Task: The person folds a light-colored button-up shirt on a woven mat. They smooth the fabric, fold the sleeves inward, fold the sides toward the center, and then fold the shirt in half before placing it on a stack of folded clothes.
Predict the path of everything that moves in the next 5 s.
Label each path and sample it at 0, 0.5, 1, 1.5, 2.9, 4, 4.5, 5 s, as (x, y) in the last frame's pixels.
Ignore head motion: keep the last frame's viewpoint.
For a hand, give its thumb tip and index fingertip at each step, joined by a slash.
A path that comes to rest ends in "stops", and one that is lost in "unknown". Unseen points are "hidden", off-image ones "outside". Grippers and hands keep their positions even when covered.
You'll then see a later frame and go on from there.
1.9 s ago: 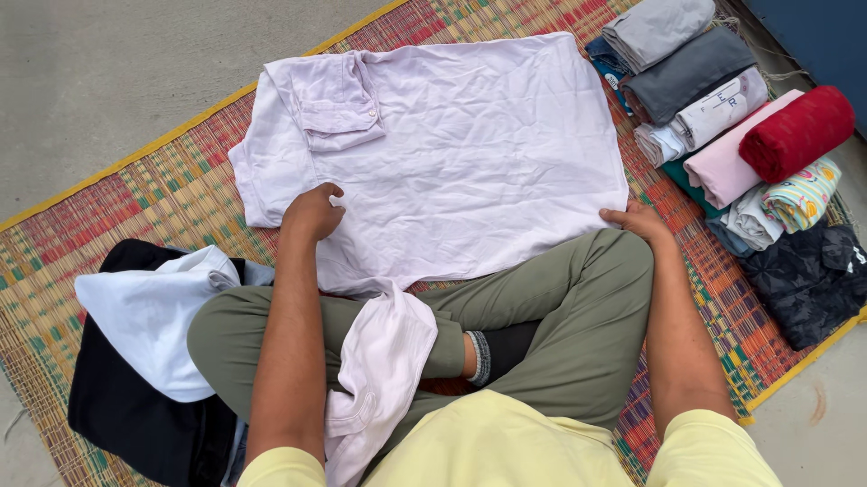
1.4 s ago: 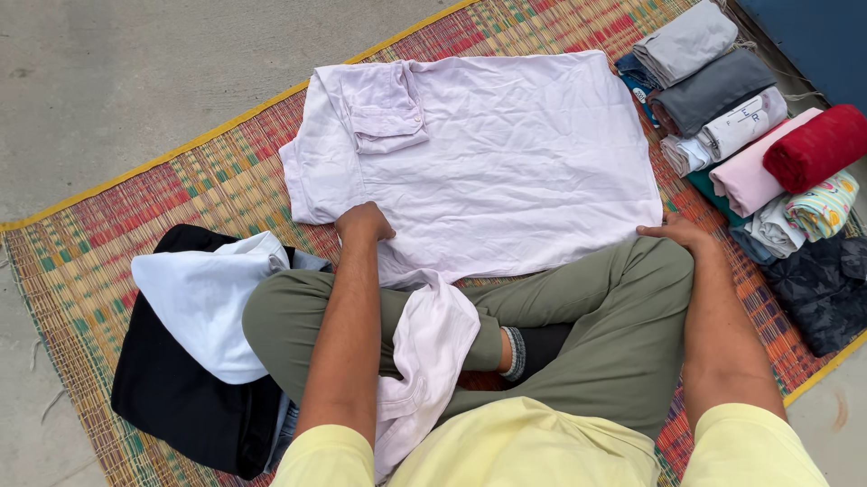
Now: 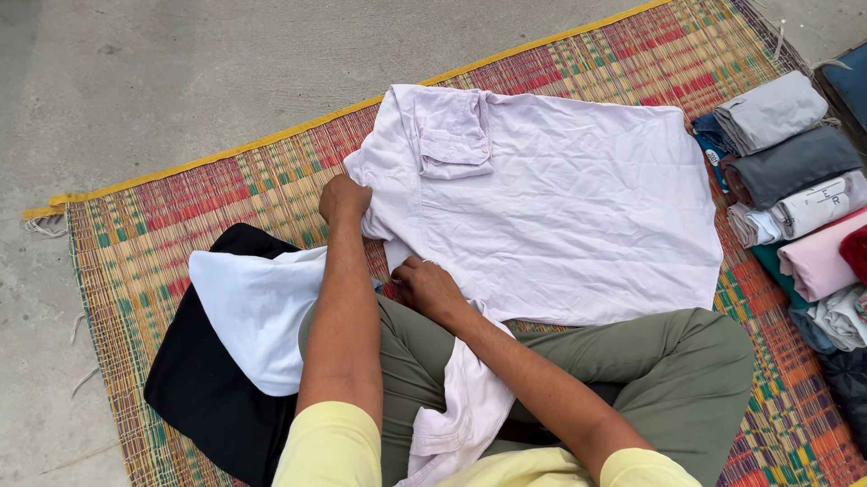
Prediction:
left hand: (368, 192)/(352, 190) (383, 183)/(369, 179) (367, 173)/(357, 168) (365, 160)/(364, 148) (408, 234)/(396, 208) (454, 272)/(451, 266) (535, 256)/(532, 237) (557, 255)/(533, 212)
right hand: (404, 289)/(399, 280) (404, 305)/(391, 300) (410, 270)/(423, 224) (409, 274)/(425, 224) (478, 320)/(473, 310) (557, 283)/(553, 296) (648, 253)/(666, 236) (625, 209)/(662, 200)

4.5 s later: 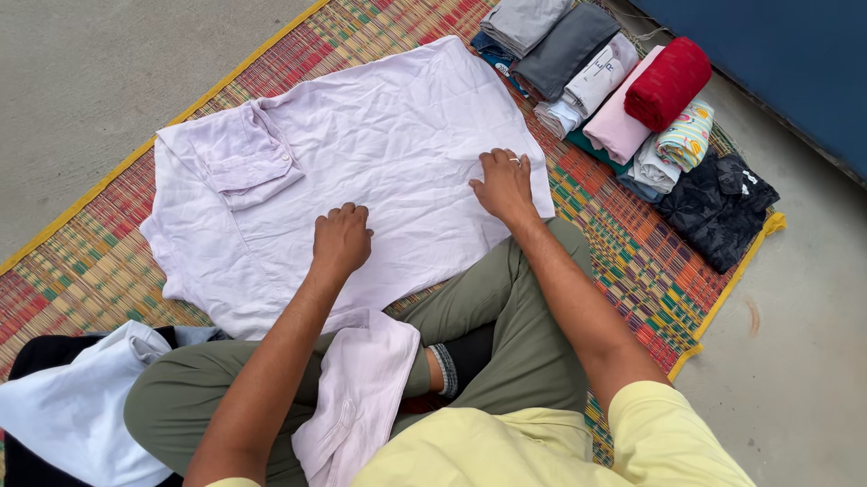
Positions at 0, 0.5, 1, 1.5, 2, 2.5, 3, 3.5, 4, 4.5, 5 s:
pale lavender button-up shirt: (352, 193) (359, 203) (359, 195) (357, 193) (346, 191) (348, 196) (364, 194) (368, 196) (368, 196) (359, 180) (354, 159)
left hand: (370, 235)/(360, 217) (387, 225)/(345, 193) (393, 222)/(355, 188) (391, 222)/(349, 187) (390, 218)/(349, 184) (392, 215)/(349, 182) (393, 226)/(348, 194) (389, 376)/(359, 340) (357, 290)/(344, 310) (199, 259)/(226, 248) (160, 145)/(169, 145)
right hand: (475, 185)/(485, 162) (438, 152)/(470, 129) (486, 127)/(518, 107) (430, 111)/(470, 87) (402, 79)/(418, 44) (424, 90)/(436, 48) (538, 172)/(557, 168) (537, 216)/(561, 217) (551, 209)/(567, 207) (554, 209)/(563, 217) (551, 156)/(558, 152)

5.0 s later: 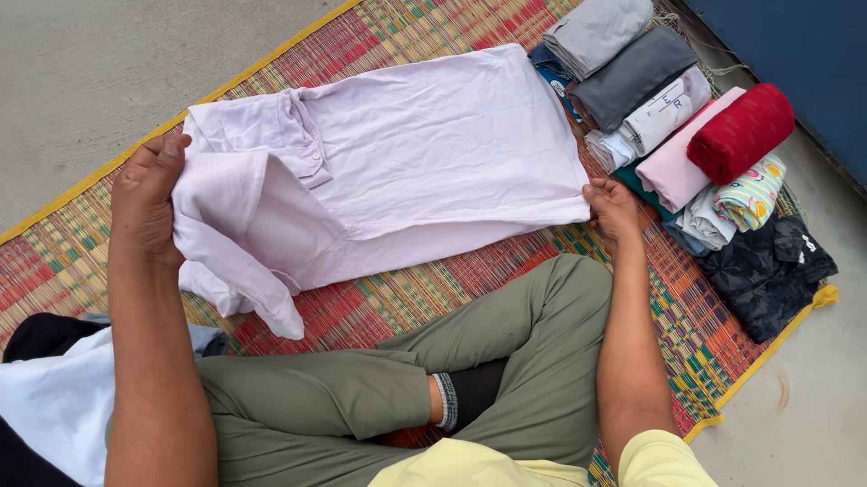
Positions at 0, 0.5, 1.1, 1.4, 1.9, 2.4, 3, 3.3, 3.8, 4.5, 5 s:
pale lavender button-up shirt: (379, 169) (368, 156) (364, 166) (353, 176) (336, 191) (326, 195) (331, 196) (349, 185) (365, 175) (372, 162) (379, 159)
left hand: (175, 142)/(184, 140) (231, 180)/(189, 160) (235, 261)/(213, 242) (152, 245)/(139, 237) (186, 265)/(201, 270) (208, 263)/(218, 276) (234, 274)/(220, 272) (232, 279)/(224, 281) (225, 304)/(215, 290) (366, 260)/(370, 215) (378, 244)/(358, 180)
right hand: (583, 186)/(591, 181) (552, 182)/(568, 147) (522, 177)/(520, 160) (482, 178)/(469, 172) (208, 296)/(185, 305) (192, 279)/(183, 270) (223, 318)/(212, 310) (345, 279)/(347, 262) (415, 238)/(467, 202) (393, 226)/(412, 183) (533, 146)/(578, 145)

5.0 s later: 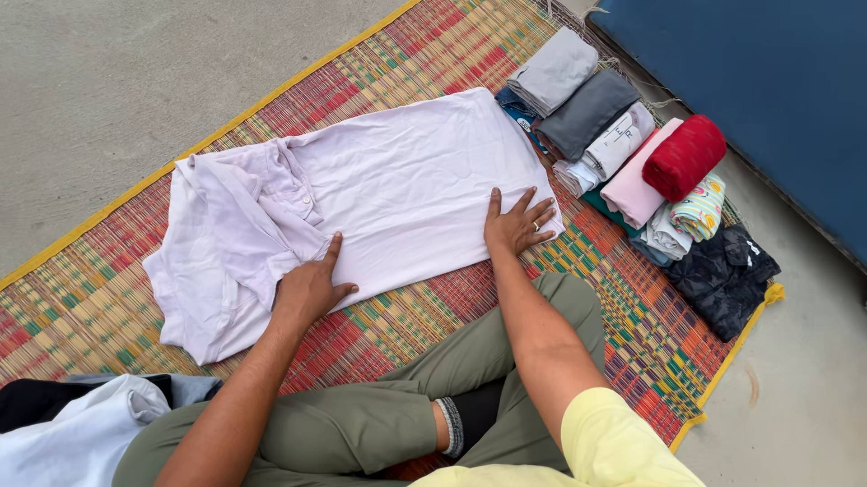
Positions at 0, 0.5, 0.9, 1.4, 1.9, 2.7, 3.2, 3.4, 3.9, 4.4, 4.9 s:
pale lavender button-up shirt: (355, 210) (350, 217) (360, 213) (322, 224) (296, 234) (299, 231) (308, 234) (281, 233) (309, 229) (317, 223) (312, 222)
left hand: (356, 289)/(336, 230) (339, 301)/(322, 243) (184, 246)/(162, 239) (153, 224)/(159, 239) (242, 269)/(212, 269) (244, 304)/(234, 291) (216, 278)/(214, 290) (231, 228)/(257, 263) (236, 211)/(282, 246) (249, 231)/(250, 237) (245, 257)/(230, 268)
right hand: (496, 191)/(537, 188) (486, 201)/(530, 187) (335, 281)/(346, 263) (279, 226)/(283, 229) outside outside outside outside (307, 330)/(310, 325) (301, 447)/(308, 435) (338, 473)/(338, 461)

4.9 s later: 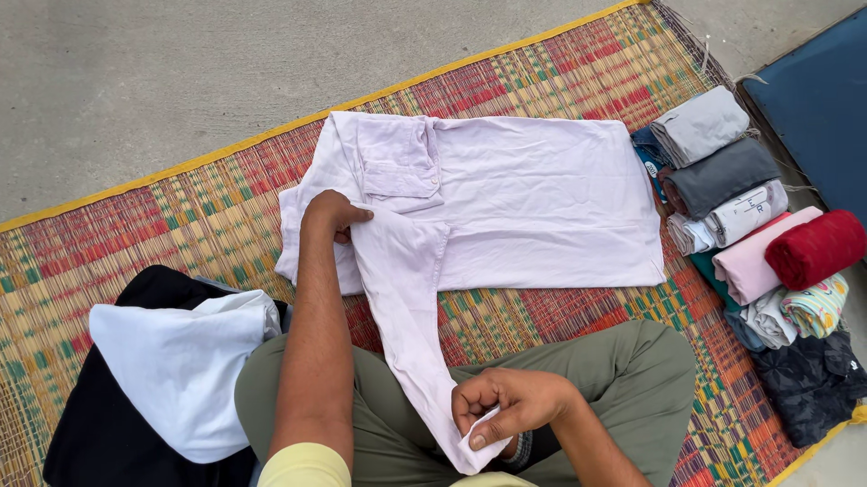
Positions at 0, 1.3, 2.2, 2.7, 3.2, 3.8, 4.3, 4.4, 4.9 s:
left hand: (371, 218)/(351, 224) (415, 248)/(403, 264) (412, 235)/(404, 254) (370, 159)/(369, 184) (385, 166)/(396, 179) (390, 164)/(393, 170) (371, 160)/(376, 173) (374, 160)/(380, 174) (386, 158)/(368, 141)
right hand: (476, 448)/(471, 438) (493, 446)/(475, 443) (519, 282)/(505, 273) unknown

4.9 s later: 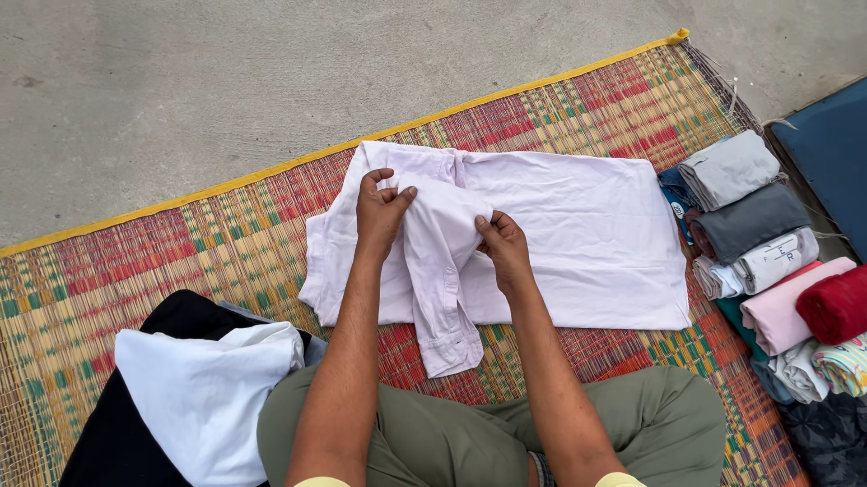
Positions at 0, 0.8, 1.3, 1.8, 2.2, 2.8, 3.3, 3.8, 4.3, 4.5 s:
left hand: (413, 191)/(395, 173) (408, 194)/(399, 196) (430, 250)/(412, 256) (418, 241)/(413, 248) (438, 253)/(418, 230) (407, 233)/(403, 244) (418, 257)/(409, 254) (420, 245)/(413, 241) (401, 188)/(420, 213) (380, 175)/(414, 197)
right hand: (478, 217)/(476, 215) (468, 209)/(481, 210) (462, 307)/(479, 305) (466, 307)/(471, 289) (473, 291)/(467, 288) (451, 326)/(450, 310) (451, 312)/(469, 303) (413, 332)/(440, 277) (460, 310)/(445, 283) (468, 346)/(440, 321)

